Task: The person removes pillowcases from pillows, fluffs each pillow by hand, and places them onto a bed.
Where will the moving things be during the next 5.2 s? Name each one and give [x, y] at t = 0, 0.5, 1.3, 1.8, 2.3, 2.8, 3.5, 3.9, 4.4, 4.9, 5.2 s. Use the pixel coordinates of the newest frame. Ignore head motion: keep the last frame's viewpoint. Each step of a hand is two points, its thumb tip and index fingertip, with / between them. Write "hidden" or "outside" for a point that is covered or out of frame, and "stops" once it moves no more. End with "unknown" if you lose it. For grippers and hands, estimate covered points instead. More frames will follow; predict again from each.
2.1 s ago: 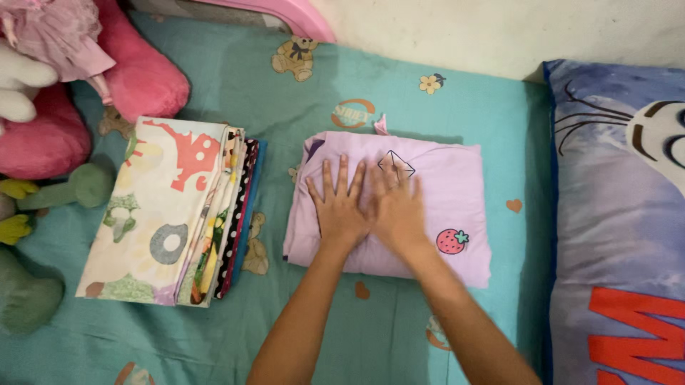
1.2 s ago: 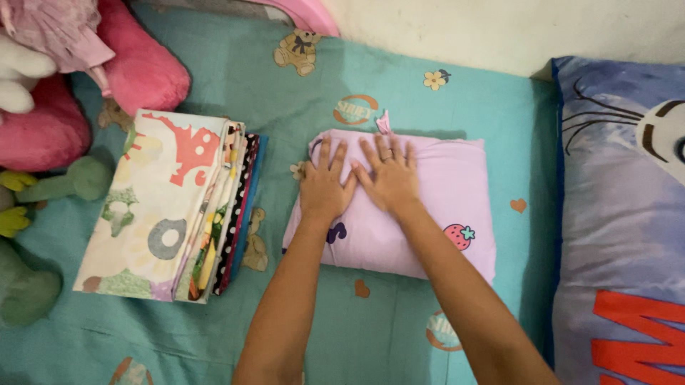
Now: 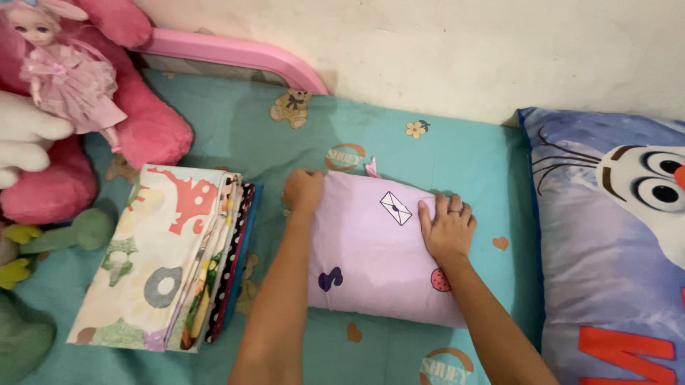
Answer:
folded lilac printed sheet: [383, 248] [382, 245] [376, 258] [385, 265] [383, 270] [395, 253] [393, 254] [398, 269] [373, 281] [274, 247] [110, 240]
left hand: [318, 170]/[311, 175] [335, 165]/[319, 165] [310, 280]/[303, 286] [296, 298]/[299, 308] [343, 266]/[331, 244] [474, 246]/[470, 206] [328, 223]/[293, 212] [337, 216]/[322, 215] [331, 285]/[314, 286] [234, 249]/[226, 217] [75, 242]/[71, 224]
right hand: [421, 208]/[440, 196] [425, 205]/[444, 193] [330, 194]/[334, 165] [318, 178]/[330, 177] [495, 271]/[502, 269] [467, 297]/[472, 297] [448, 244]/[484, 223] [482, 253]/[466, 248] [451, 264]/[465, 268] [385, 216]/[377, 216] [222, 236]/[233, 220]

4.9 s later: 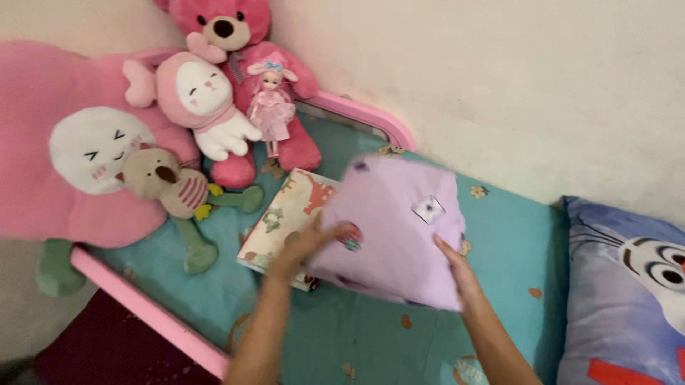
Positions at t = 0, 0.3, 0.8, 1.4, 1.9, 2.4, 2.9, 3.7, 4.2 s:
folded lilac printed sheet: [391, 227] [295, 205] [277, 154] stops
left hand: [346, 232]/[329, 217] [240, 206]/[228, 196] [239, 338]/[204, 325] outside outside outside outside outside outside
right hand: [439, 241]/[428, 245] [330, 226]/[327, 222] [339, 329]/[344, 315] outside outside outside outside outside outside

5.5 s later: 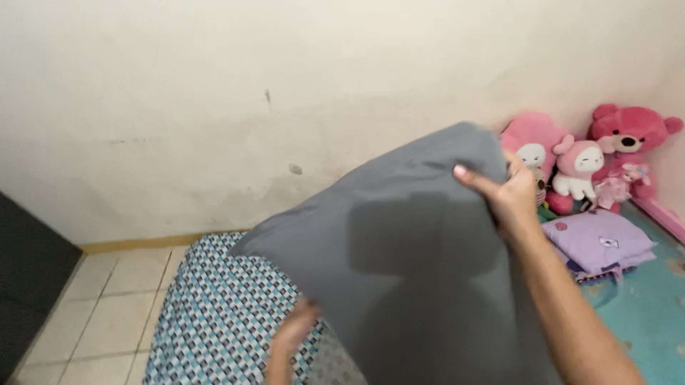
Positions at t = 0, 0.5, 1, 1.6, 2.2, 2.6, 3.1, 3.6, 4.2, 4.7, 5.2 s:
gray pillow: [412, 273] [341, 291] [397, 330] outside outside outside outside outside outside outside outside
left hand: [315, 305]/[307, 283] [359, 236]/[375, 242] [398, 274]/[413, 285] [408, 280]/[419, 292] outside outside [427, 352]/outside outside outside outside outside
right hand: [461, 172]/[470, 154] [526, 170]/[576, 156] [560, 264]/[587, 260] outside outside outside outside outside outside outside outside

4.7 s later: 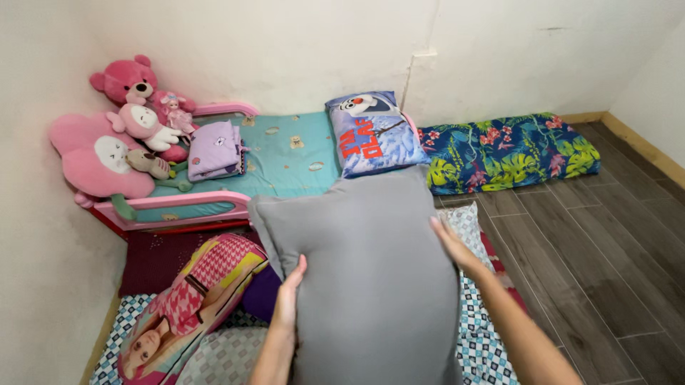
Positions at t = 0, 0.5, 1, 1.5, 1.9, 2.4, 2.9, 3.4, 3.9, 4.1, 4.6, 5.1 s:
gray pillow: [372, 289] [360, 285] [410, 286] [398, 303] [371, 312] [383, 305] [363, 303] [349, 285] [358, 289] [358, 280] [353, 294] [361, 300]
left hand: [300, 258]/[326, 261] [427, 299]/[415, 253] [316, 246]/[329, 251] [317, 267]/[335, 269] [289, 264]/[287, 277] [335, 278]/[314, 260] [297, 253]/[314, 250] [303, 257]/[309, 243] [306, 233]/[309, 220] [306, 234]/[308, 218] [382, 248]/[366, 219] [415, 283]/[388, 242]
right hand: [432, 222]/[433, 217] [431, 284]/[418, 285] [495, 251]/[483, 254] [370, 264]/[371, 231] [443, 292]/[435, 304] [423, 299]/[415, 300] [398, 237]/[409, 221] [401, 246]/[392, 245] [376, 282]/[379, 242] [421, 259]/[418, 258] [410, 255]/[411, 240] [425, 242]/[425, 236]

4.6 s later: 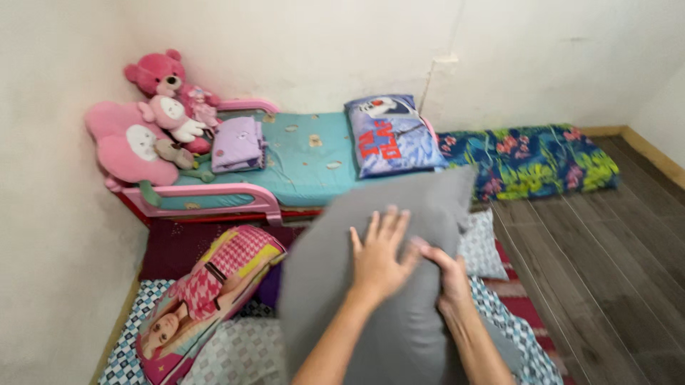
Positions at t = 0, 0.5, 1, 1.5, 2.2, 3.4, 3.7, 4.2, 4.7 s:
gray pillow: [375, 289] [383, 294] [375, 285] [408, 288] [347, 285] [336, 282] [339, 301] [402, 277] [377, 265]
left hand: [404, 245]/[390, 217] [436, 279]/[411, 239] [395, 268]/[366, 239] [319, 265]/[313, 275] [323, 228]/[326, 219] [282, 207]/[279, 212] [343, 264]/[330, 238] [316, 312]/[298, 272] [330, 231]/[328, 226]
right hand: [432, 253]/[432, 241] [447, 241]/[446, 236] [464, 222]/[453, 219] [499, 227]/[485, 223] [369, 253]/[358, 238] [406, 284]/[393, 293] [390, 266]/[384, 270] [463, 235]/[456, 239] [480, 219]/[481, 203]

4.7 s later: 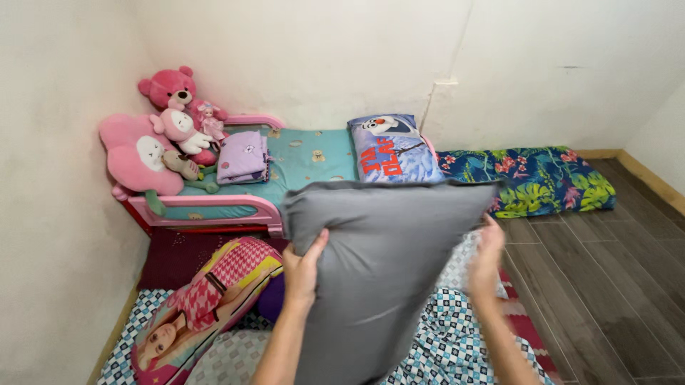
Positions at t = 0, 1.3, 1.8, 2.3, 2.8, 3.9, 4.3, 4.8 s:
gray pillow: [375, 273] [354, 288] [388, 288] [404, 290] [451, 269] [452, 280] [434, 285] [415, 289]
left hand: [329, 238]/[328, 233] [281, 235]/[267, 232] [321, 234]/[293, 205] [316, 224]/[293, 211] [366, 238]/[355, 249] [380, 265]/[390, 267] [372, 262]/[374, 267] [485, 277]/[472, 237]
right hand: [475, 231]/[477, 216] [432, 248]/[419, 247] [445, 261]/[433, 260] [486, 267]/[471, 261] [544, 211]/[522, 213] [450, 266]/[460, 233] [484, 223]/[489, 200] [462, 235]/[447, 243]

